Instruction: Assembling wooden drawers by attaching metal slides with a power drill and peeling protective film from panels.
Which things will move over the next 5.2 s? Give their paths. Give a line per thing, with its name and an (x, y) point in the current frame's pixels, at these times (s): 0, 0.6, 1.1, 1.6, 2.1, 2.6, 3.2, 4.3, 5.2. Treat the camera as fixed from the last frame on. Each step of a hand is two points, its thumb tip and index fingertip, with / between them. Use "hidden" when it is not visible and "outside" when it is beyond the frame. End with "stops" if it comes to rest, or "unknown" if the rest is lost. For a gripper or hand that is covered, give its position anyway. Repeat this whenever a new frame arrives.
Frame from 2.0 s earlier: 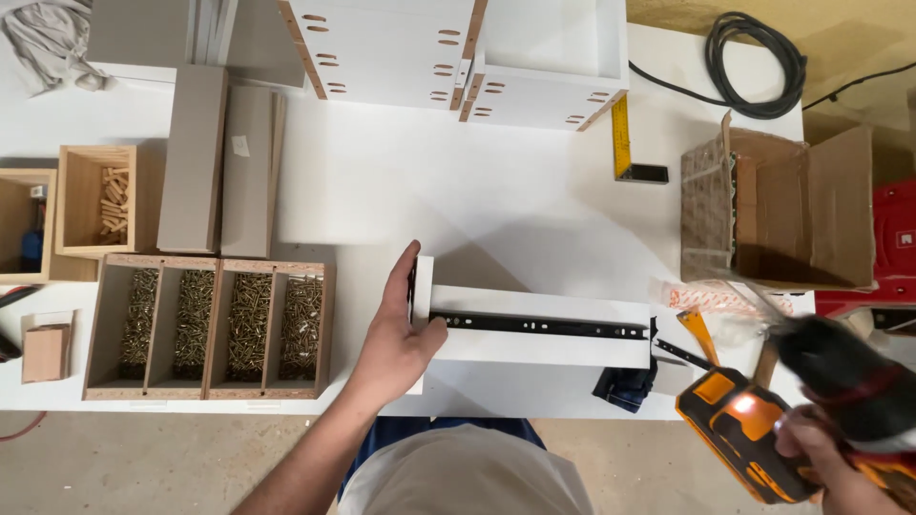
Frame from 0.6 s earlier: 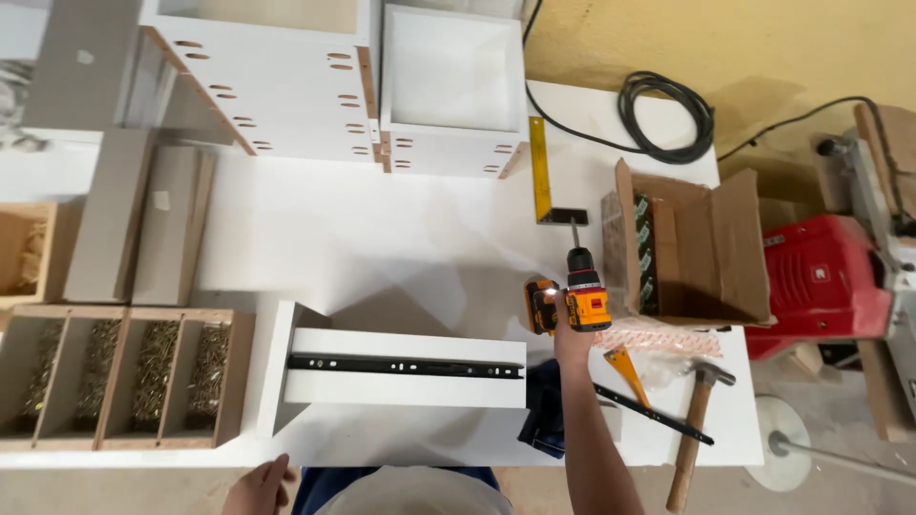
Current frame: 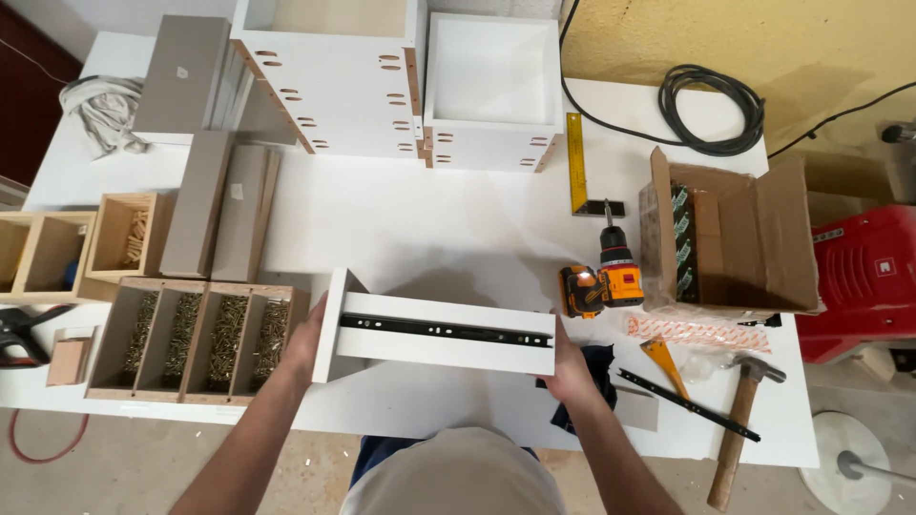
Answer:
white wooden drawer: (434, 333) (396, 341) (446, 329) (427, 347) stops
black metal drawer slide: (688, 405) (688, 405) (688, 405) (688, 405) (688, 405) (688, 405) (688, 405) (684, 405) (525, 362)
left hand: (331, 301)/(339, 316) (181, 317)/(256, 238) (311, 297)/(339, 282) (316, 313)/(336, 282) (312, 325)/(349, 285) (315, 388)/(323, 406) (512, 439)/(506, 450) (612, 406)/(605, 412) (424, 442)/(424, 442)
right hand: (552, 313)/(538, 320) (565, 370)/(576, 282) (567, 313)/(526, 291) (524, 319)/(501, 311) (515, 327)/(499, 328) (538, 406)/(528, 413) (697, 418)/(687, 439) (778, 439)/(778, 449) (439, 351)/(441, 345)

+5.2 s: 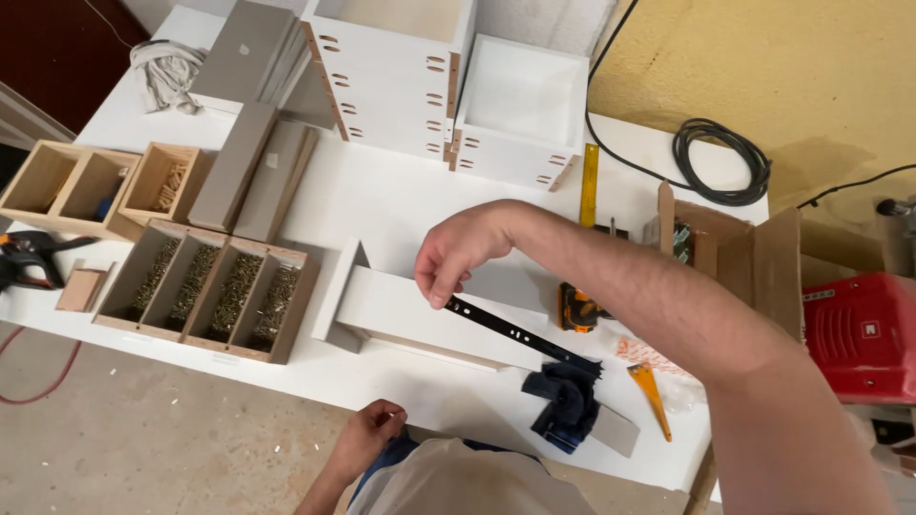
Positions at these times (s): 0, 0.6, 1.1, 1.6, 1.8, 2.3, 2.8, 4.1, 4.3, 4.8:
black metal drawer slide: (518, 335) (428, 311) (434, 311) (442, 307) (443, 302) (439, 300) (439, 303) (434, 313) (434, 310) (436, 301)
left hand: (404, 416)/(404, 418) (280, 323)/(282, 314) (345, 298)/(330, 235) (341, 292)/(321, 237) stops
right hand: (441, 306)/(444, 303) (330, 268)/(347, 258) (567, 344)/(563, 345) (536, 356)/(523, 345) (534, 352)/(523, 338) (525, 357)/(521, 337) (509, 363)/(520, 338) (507, 370)/(517, 343) (507, 367)/(516, 341) (507, 362)/(519, 338)

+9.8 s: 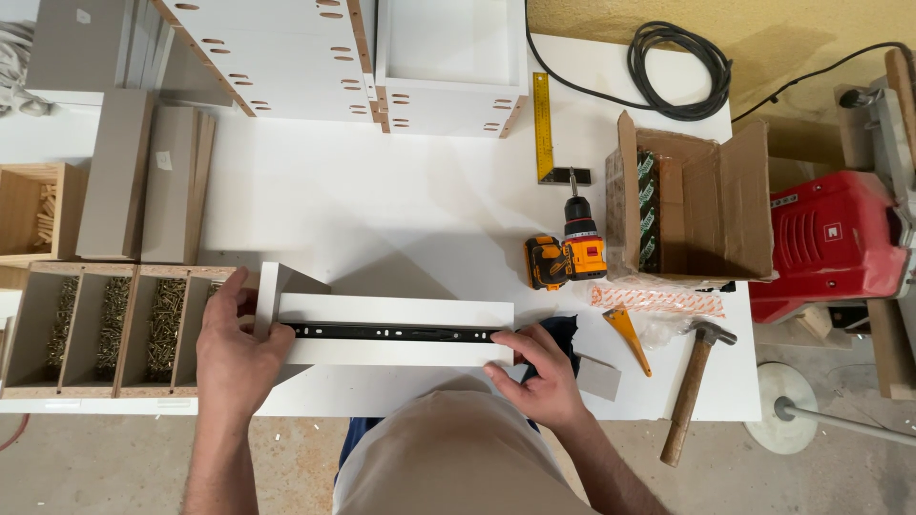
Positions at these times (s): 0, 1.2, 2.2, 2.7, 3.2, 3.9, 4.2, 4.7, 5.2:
orange and black cordless drill: (575, 252) (575, 252) (575, 252) (575, 252) (575, 246) (602, 272) (658, 373) (628, 393) (624, 353)
small metal screw: hidden hidden hidden hidden hidden (535, 386) (527, 371) (496, 386) (491, 333)
left hand: (278, 327)/(238, 272) (381, 453)/(364, 429) (89, 348)/(86, 327) unknown
right hand: (488, 366)/(494, 341) (350, 507)/(325, 481) (437, 430)/(443, 448) (538, 344)/(534, 356) (547, 261)/(564, 257) (578, 280)/(588, 272) (656, 384)/(648, 350) (634, 452)/(629, 422) (624, 396)/(620, 375)

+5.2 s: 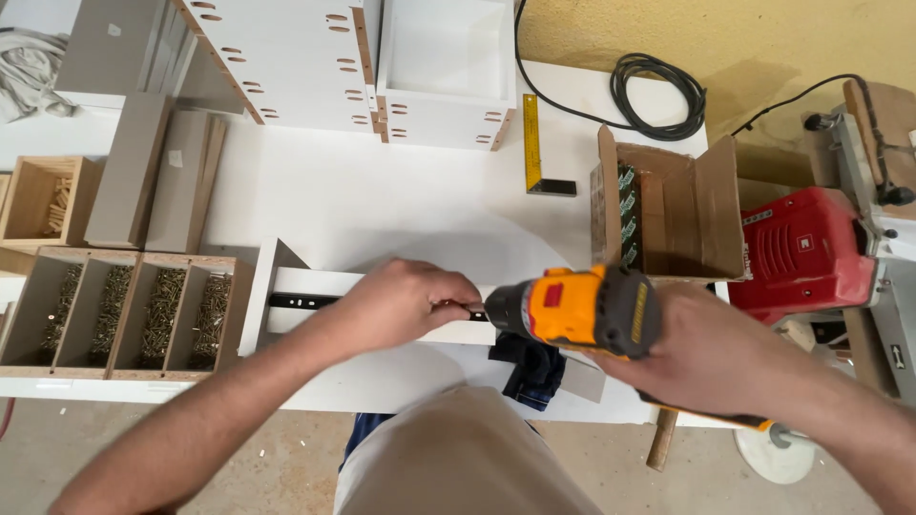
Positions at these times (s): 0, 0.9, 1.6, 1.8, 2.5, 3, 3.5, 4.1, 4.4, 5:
orange and black cordless drill: (587, 312) (508, 283) (511, 285) (509, 284) (502, 295) (504, 298) (507, 297) (507, 296) (506, 293) (519, 307)
left hand: (466, 317)/(474, 308) (457, 315)/(459, 309) (458, 317)/(462, 312) (458, 316)/(461, 309) (456, 312)/(469, 302) (492, 335)/(538, 263) (497, 334)/(537, 261) (503, 332)/(535, 255) (507, 326)/(533, 251) (516, 349)/(532, 263)
right hand: (588, 354)/(586, 337) (520, 307)/(562, 319) (520, 306)/(560, 319) (518, 303)/(560, 318) (514, 315)/(554, 326) (527, 314)/(562, 325) (534, 311)/(561, 323) (543, 308)/(568, 311) stops

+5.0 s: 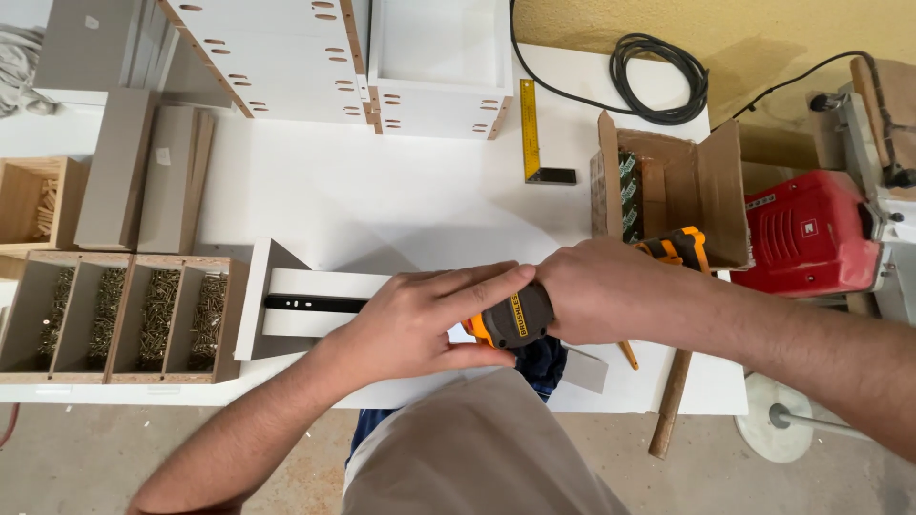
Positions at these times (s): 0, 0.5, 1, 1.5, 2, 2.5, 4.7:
orange and black cordless drill: (515, 313) (519, 304) (529, 317) (513, 315) (578, 300) (615, 351) (373, 458)
white wooden drawer: (336, 306) (370, 308) (368, 305) (370, 309) (373, 307) (365, 303) (374, 300)
black metal drawer slide: (329, 303) (377, 307) (364, 301) (369, 308) (379, 307) (372, 309) (381, 298)
left hand: (513, 357)/(528, 268) (268, 290)/(257, 245) (265, 300)/(250, 244) (269, 303)/(251, 244) (270, 303)/(253, 247) (264, 299)/(246, 247) (92, 310)/(106, 313)
right hand: (542, 312)/(570, 312) (558, 312)/(556, 315) (577, 310)/(551, 312) (553, 317)/(552, 320) (605, 308)/(589, 298) (584, 351)/(581, 368) (348, 451)/(361, 433)

